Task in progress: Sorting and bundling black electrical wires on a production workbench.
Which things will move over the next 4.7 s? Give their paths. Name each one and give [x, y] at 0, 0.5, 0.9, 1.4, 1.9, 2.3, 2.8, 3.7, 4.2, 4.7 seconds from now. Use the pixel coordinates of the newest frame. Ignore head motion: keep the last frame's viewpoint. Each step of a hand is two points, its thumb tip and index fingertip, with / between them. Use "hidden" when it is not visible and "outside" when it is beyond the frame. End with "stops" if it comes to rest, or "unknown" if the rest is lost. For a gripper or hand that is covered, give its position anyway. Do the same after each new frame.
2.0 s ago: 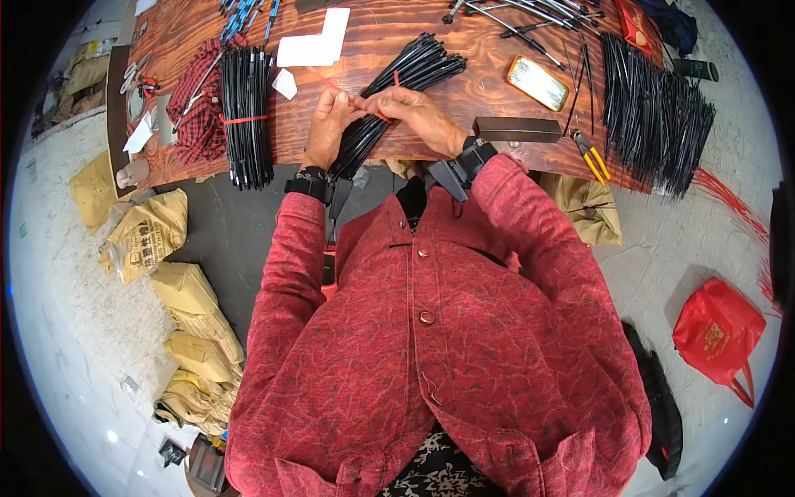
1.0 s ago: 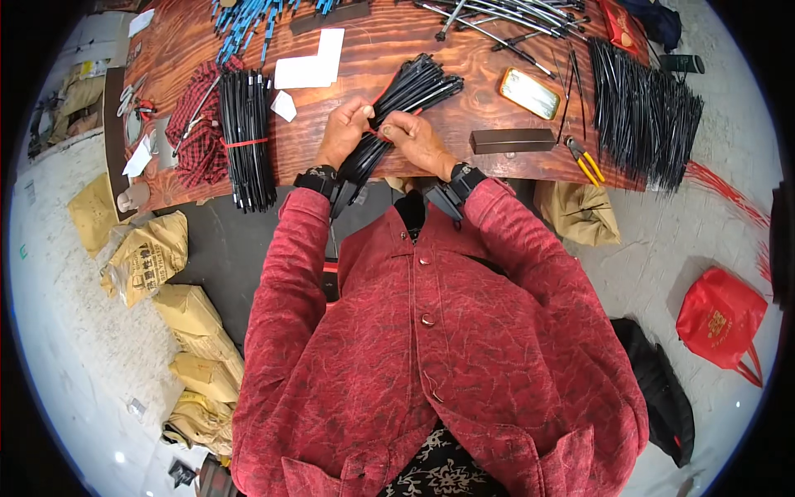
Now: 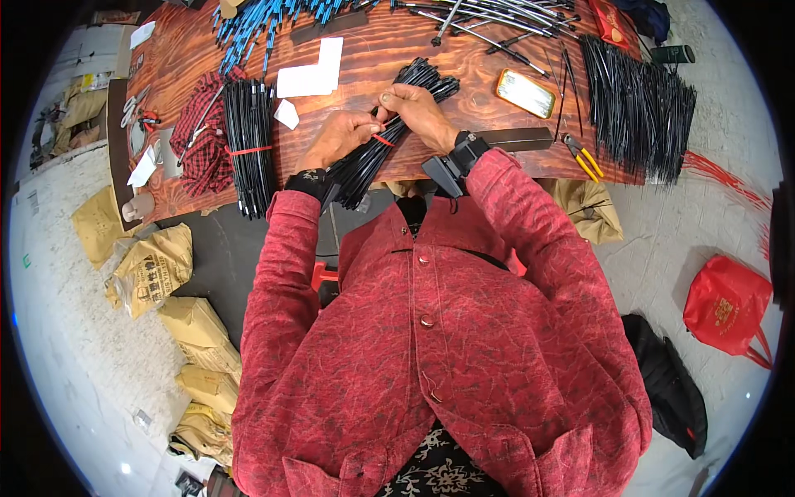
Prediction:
left hand: [376, 130]/[372, 134] [374, 126]/[372, 131] [377, 126]/[376, 130] [368, 129]/[374, 124] [365, 134]/[377, 121] [365, 129]/[376, 115] [359, 126]/[365, 112] [361, 122]/[363, 111] [358, 120]/[361, 104] [357, 119]/[358, 101]
right hand: [382, 96]/[375, 104] [374, 108]/[380, 99] [389, 120]/[394, 118] [380, 138]/[386, 136] [381, 142]/[384, 136] [376, 130]/[379, 124] [370, 123]/[376, 119] [361, 128]/[377, 127] [357, 125]/[373, 131] [358, 124]/[364, 130]

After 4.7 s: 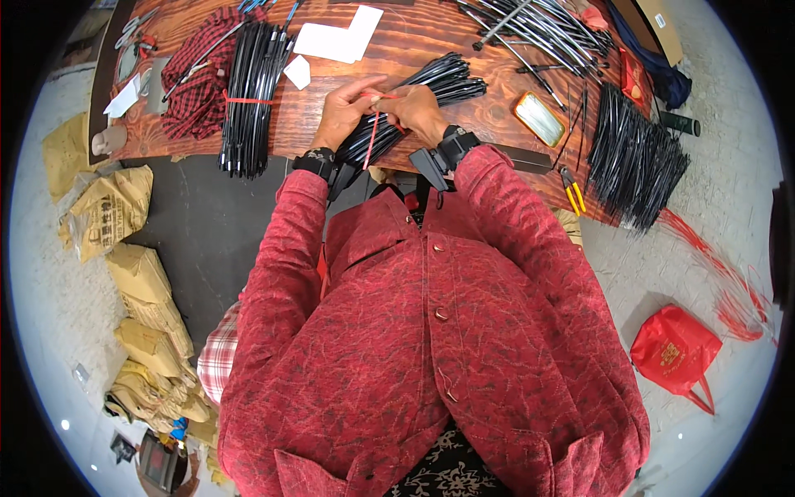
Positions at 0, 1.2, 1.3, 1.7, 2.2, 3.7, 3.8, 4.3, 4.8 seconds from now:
left hand: [376, 97]/[381, 79] [378, 103]/[379, 78] [377, 103]/[379, 78] [384, 103]/[388, 87] [382, 98]/[385, 85] [381, 98]/[379, 78] [376, 95]/[377, 80] [383, 82]/[391, 85] [388, 86]/[393, 91]
right hand: [376, 103]/[378, 110] [383, 100]/[386, 105] [383, 101]/[385, 106] [383, 90]/[388, 99] [386, 87]/[386, 94] [382, 92]/[391, 93] [383, 90]/[390, 94] [384, 95]/[389, 100] [413, 118]/[415, 122]

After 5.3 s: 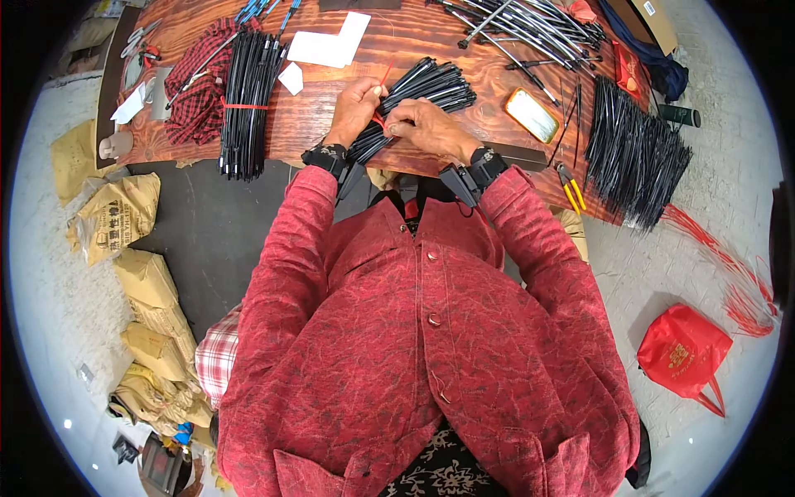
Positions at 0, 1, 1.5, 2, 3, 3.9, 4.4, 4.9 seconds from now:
red tying string: [379, 121] [376, 114] [370, 119] [368, 104] [360, 102] [384, 122] [389, 127] [384, 123]
left hand: [379, 90]/[386, 94] [384, 85]/[390, 92] [377, 88]/[384, 92] [367, 93]/[376, 93] [368, 106]/[372, 109] [380, 112]/[379, 115] stops
right hand: [394, 128]/[396, 132] [382, 115]/[375, 122] [381, 129]/[387, 128] [375, 119]/[380, 125] [375, 123]/[381, 118] [400, 79]/[403, 86] [358, 46]/[363, 49] [396, 94]/[403, 87]

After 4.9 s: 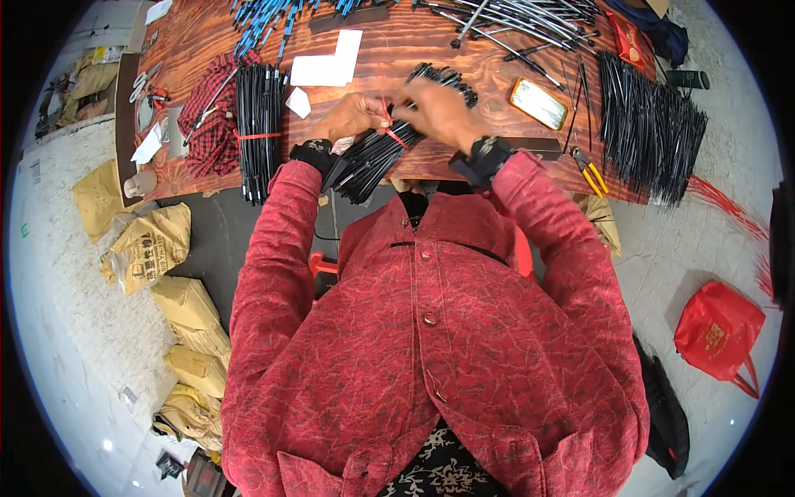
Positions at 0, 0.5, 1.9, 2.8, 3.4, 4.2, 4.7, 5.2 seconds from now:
left hand: [385, 124]/[385, 126] [383, 124]/[384, 124] [384, 119]/[387, 113] [377, 119]/[373, 116] [374, 120]/[374, 118] [373, 120]/[371, 122] [358, 127]/[363, 128] [394, 148]/[382, 129]
right hand: [396, 105]/[402, 96] [393, 122]/[396, 121] [397, 126]/[398, 123] [384, 120]/[387, 111] [378, 123]/[390, 110] [394, 122]/[397, 114] [435, 152]/[438, 147] [425, 145]/[423, 145]

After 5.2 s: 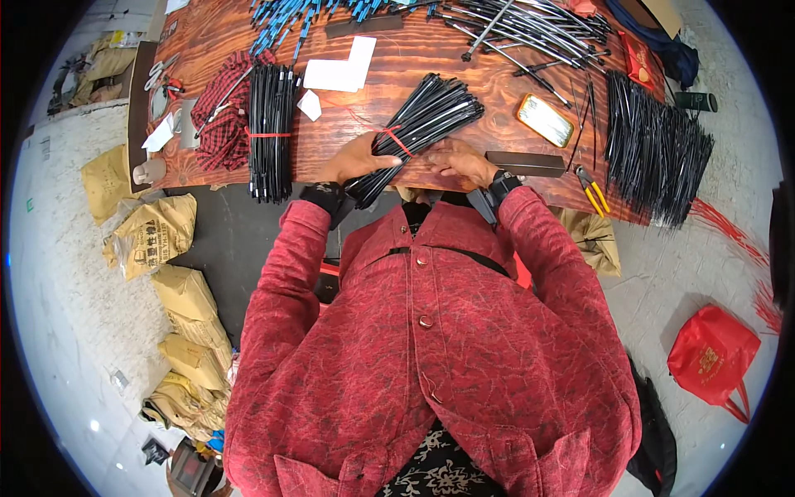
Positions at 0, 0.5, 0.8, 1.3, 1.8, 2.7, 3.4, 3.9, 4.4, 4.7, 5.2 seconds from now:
bundle of black wires: [402, 138] [402, 137] [380, 145] [303, 137] stops
red tying string: [394, 138] [396, 138] [370, 150] [302, 143] [307, 139] stops
red plastic stool: hidden hidden hidden hidden hidden [514, 263] [517, 258] [526, 243] [495, 229] [480, 237] [477, 225]
left hand: [400, 157]/[390, 138] [409, 160]/[390, 131] [389, 165]/[371, 138] [322, 146]/[287, 134] [326, 146]/[287, 130] [377, 179]/[374, 172] [386, 207]/[382, 202] [434, 231]/[434, 224] [449, 249]/[438, 231] [450, 237]/[446, 220] [435, 204]/[440, 201]
right hand: [431, 156]/[429, 155] [427, 154]/[421, 148] [423, 153]/[415, 146] [435, 156]/[429, 155] [442, 158]/[436, 156] [475, 205]/[469, 204] [483, 254]/[480, 246] [514, 242]/[512, 242] [492, 235]/[496, 224] [492, 234]/[502, 209] [481, 221]/[471, 206]

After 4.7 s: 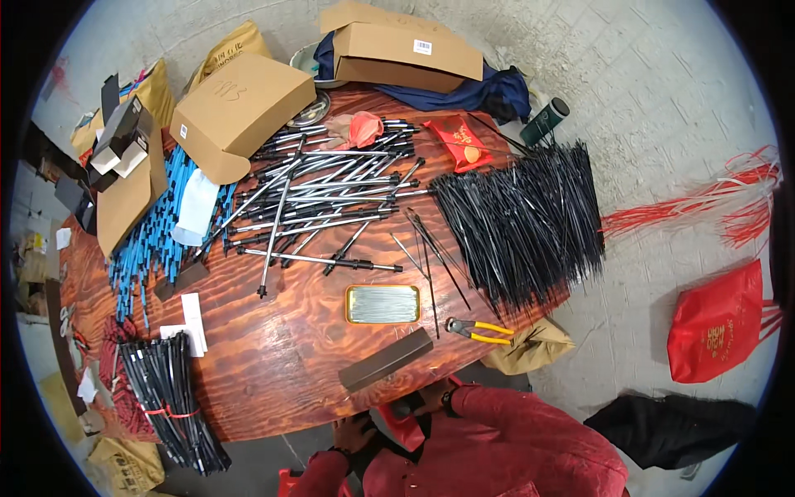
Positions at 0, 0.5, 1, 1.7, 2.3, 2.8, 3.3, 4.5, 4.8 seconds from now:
red plastic stool: [402, 422] [396, 407] stops
left hand: [377, 432]/[367, 415] [350, 404]/[354, 397] [342, 400]/[335, 390] [353, 390]/[347, 382] [352, 392]/[349, 385] [330, 418]/[329, 410] [370, 439]/[370, 425] [385, 400]/[391, 396] [383, 405]/[390, 401]
right hand: [415, 410]/[412, 380] [408, 388]/[393, 378] [391, 386]/[387, 350] [417, 375]/[421, 342] [375, 385]/[368, 362] [406, 372]/[411, 343] [461, 403]/[444, 391] [508, 465]/[513, 466] [588, 451]/[594, 457]

